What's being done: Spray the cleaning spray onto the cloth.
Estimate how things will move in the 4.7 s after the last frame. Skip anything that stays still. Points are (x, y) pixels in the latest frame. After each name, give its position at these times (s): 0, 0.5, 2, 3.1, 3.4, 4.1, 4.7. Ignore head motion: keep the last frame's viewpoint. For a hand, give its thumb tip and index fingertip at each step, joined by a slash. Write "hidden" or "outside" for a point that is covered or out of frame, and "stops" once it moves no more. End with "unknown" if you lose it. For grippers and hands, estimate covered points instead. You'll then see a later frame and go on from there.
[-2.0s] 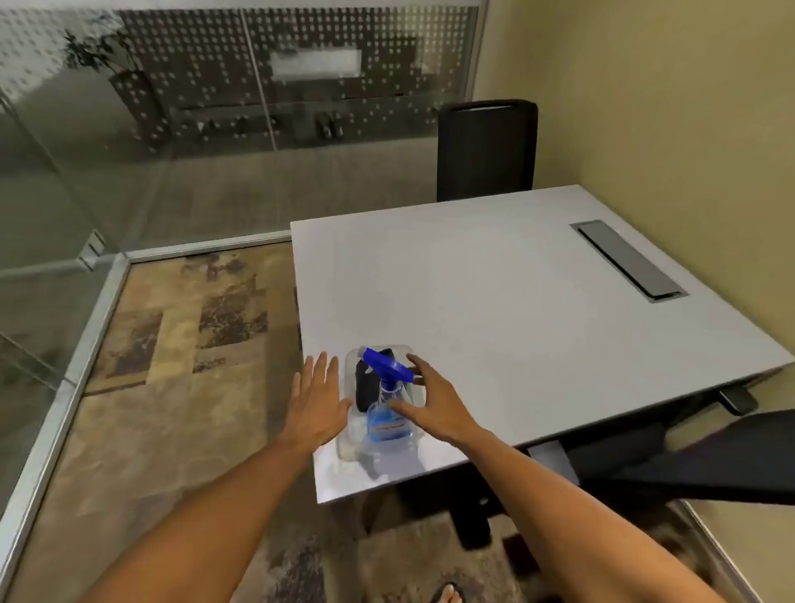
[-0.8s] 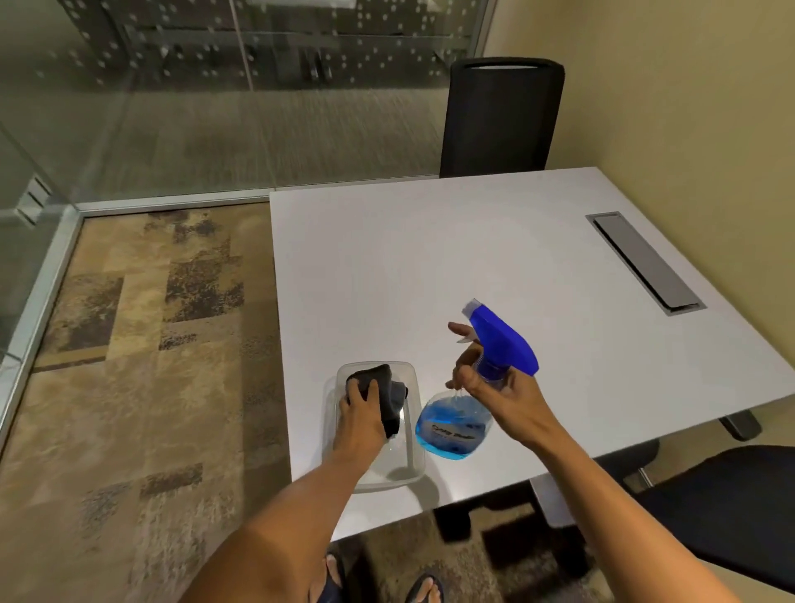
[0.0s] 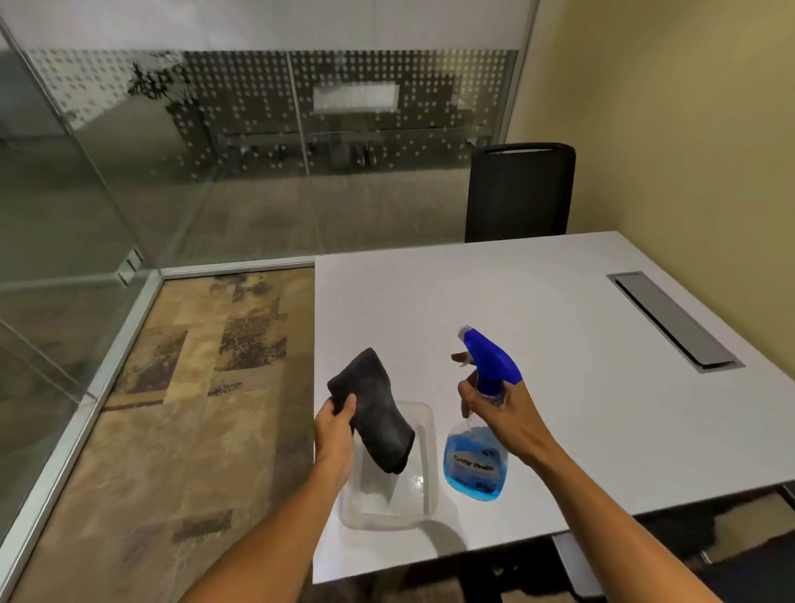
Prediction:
blue spray bottle: (481, 429) (476, 443) (491, 484) (488, 485) (493, 480) (497, 486) (500, 492)
dark grey and green cloth: (375, 410) (387, 425) (377, 393) stops
left hand: (354, 397)/(354, 391) (349, 397)/(360, 390) (363, 384)/(369, 370) (344, 371)/(360, 367) stops
right hand: (459, 382)/(458, 361) (434, 393)/(436, 371) (434, 411)/(437, 410) (428, 408)/(437, 417) (442, 399)/(449, 406) (437, 404)/(447, 414) (444, 414)/(454, 425)

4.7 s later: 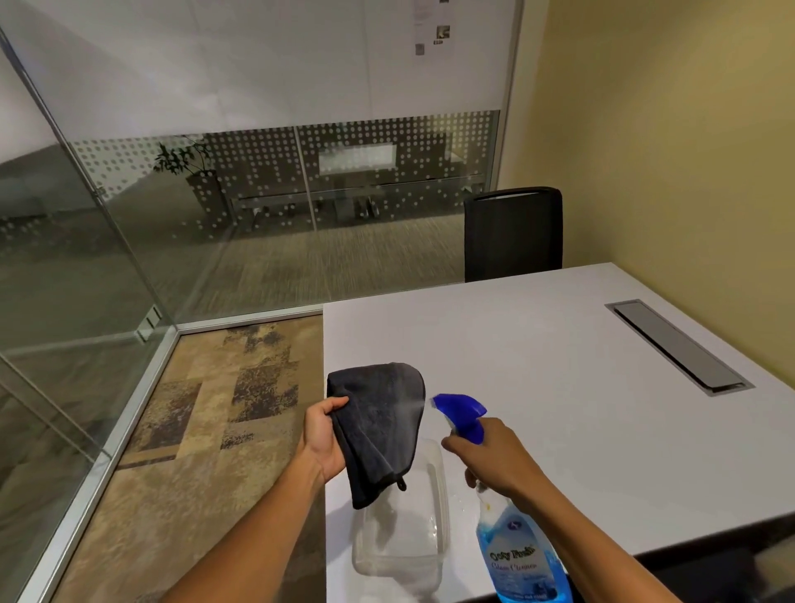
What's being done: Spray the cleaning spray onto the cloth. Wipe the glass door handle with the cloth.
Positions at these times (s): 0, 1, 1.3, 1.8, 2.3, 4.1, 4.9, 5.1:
blue spray bottle: (503, 516) (436, 458) (415, 485) (414, 508) (409, 530) hidden hidden hidden
dark grey and green cloth: (376, 426) (324, 432) (288, 461) (247, 513) (166, 588) hidden hidden hidden
left hand: (349, 402)/(368, 400) (287, 416)/(308, 409) (235, 450)/(260, 436) (174, 512)/(211, 491) (73, 601)/(127, 559) unknown
right hand: (446, 443)/(456, 454) (420, 418)/(415, 399) (390, 459)/(388, 442) (388, 496)/(389, 462) (431, 493)/(478, 440) unknown

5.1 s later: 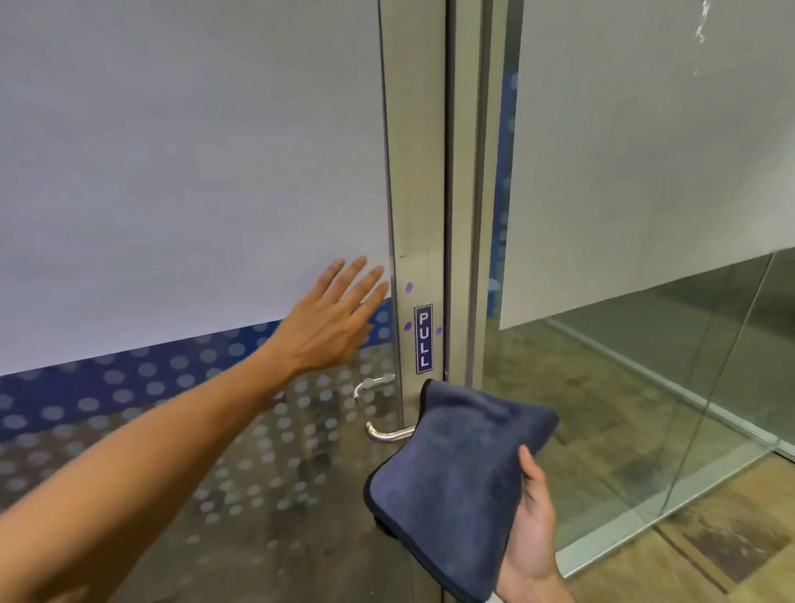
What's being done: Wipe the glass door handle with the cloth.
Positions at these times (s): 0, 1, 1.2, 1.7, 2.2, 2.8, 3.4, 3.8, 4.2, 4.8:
dark grey and green cloth: (455, 482) (416, 317) (417, 319) (430, 364) (434, 348) (432, 354) (472, 334) (427, 316) (449, 386) (438, 291)
left hand: (371, 325)/(379, 279) (354, 306)/(367, 258) stops
right hand: (520, 446)/(466, 420) (370, 330)/(410, 275) (371, 330)/(413, 278) (407, 395)/(416, 344) (401, 366)/(418, 314) (417, 390)/(406, 339) (488, 316)/(508, 295) (405, 321)/(394, 294) (425, 399)/(408, 393) (436, 285)/(422, 262)

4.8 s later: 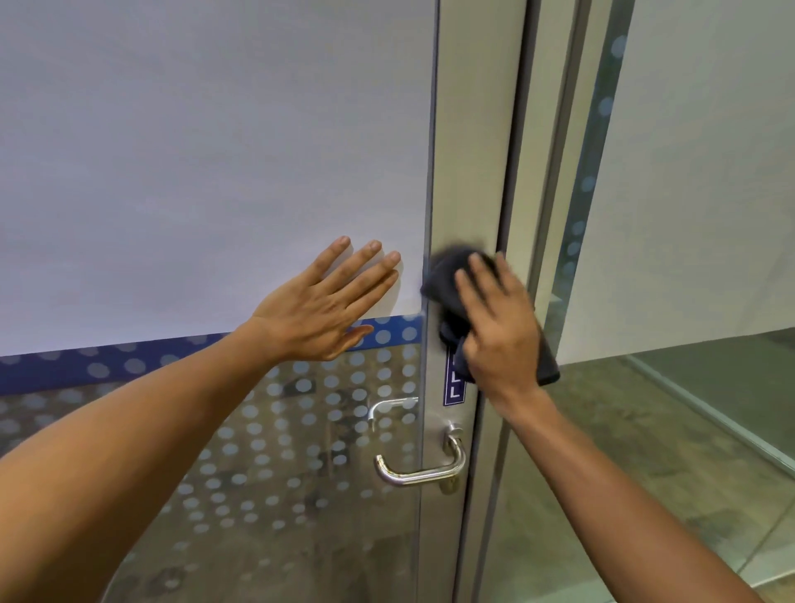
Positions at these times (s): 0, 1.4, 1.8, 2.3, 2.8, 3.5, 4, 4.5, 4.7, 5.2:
dark grey and green cloth: (482, 315) (481, 506) (465, 507) (445, 500) (417, 502) (389, 488) (416, 509) (376, 482) (367, 498) (342, 548)
right hand: (480, 307)/(465, 274) (475, 482)/(461, 435) (464, 497)/(450, 456) (429, 488)/(438, 480) (369, 478)/(403, 479) (415, 463)/(453, 472) (467, 460)/(458, 462) (424, 448)/(412, 460) (408, 452)/(395, 470) (383, 479)/(383, 483)

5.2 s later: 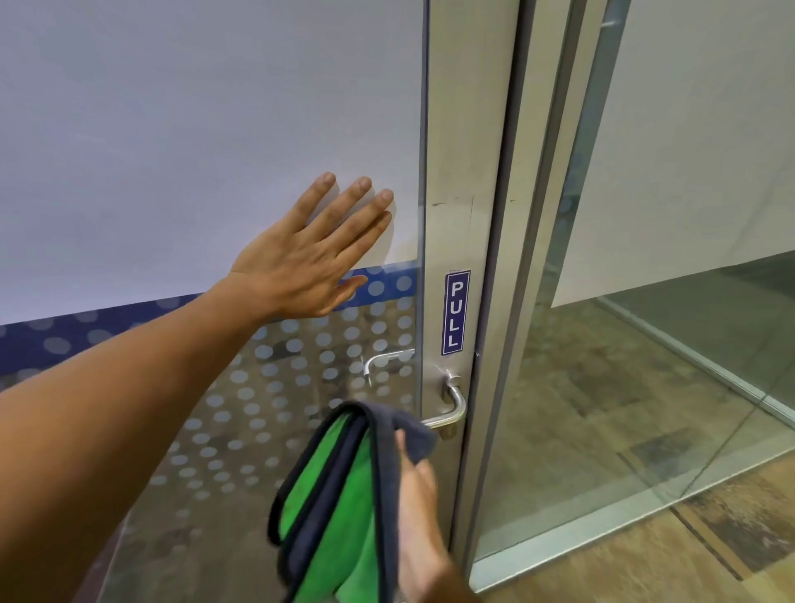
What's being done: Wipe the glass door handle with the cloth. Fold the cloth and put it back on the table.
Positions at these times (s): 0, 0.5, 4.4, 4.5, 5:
dark grey and green cloth: (352, 500) (460, 387) outside outside hidden
left hand: (371, 275)/(390, 201) (370, 274)/(389, 200) outside outside unknown
right hand: (387, 431)/(386, 434) (441, 347)/(473, 339) outside outside unknown

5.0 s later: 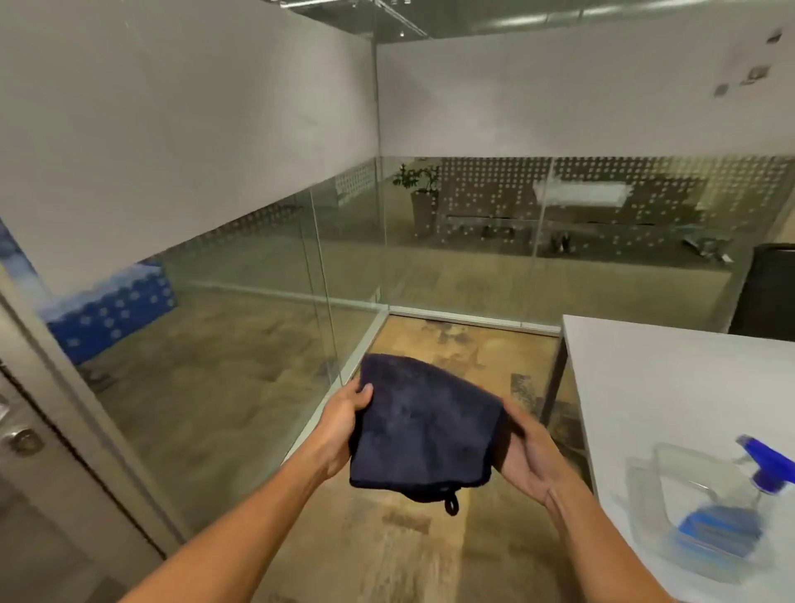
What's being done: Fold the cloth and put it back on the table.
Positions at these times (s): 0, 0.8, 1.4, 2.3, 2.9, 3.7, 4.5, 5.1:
dark grey and green cloth: (424, 426) (552, 423) (617, 381) (790, 344) (783, 346) (773, 344) (728, 440) (713, 481)
left hand: (374, 387)/(390, 377) (519, 387)/(520, 368) (578, 382)/(583, 360) (694, 324)/(730, 323) (756, 343)/(752, 343) (785, 333)/(766, 323) (718, 431)/(704, 423) (695, 467)/(678, 460)
right hand: (489, 399)/(464, 395) (594, 412)/(593, 394) (646, 376)/(653, 366) outside outside (775, 336)/(761, 324) (745, 436)/(747, 439) (722, 482)/(739, 484)

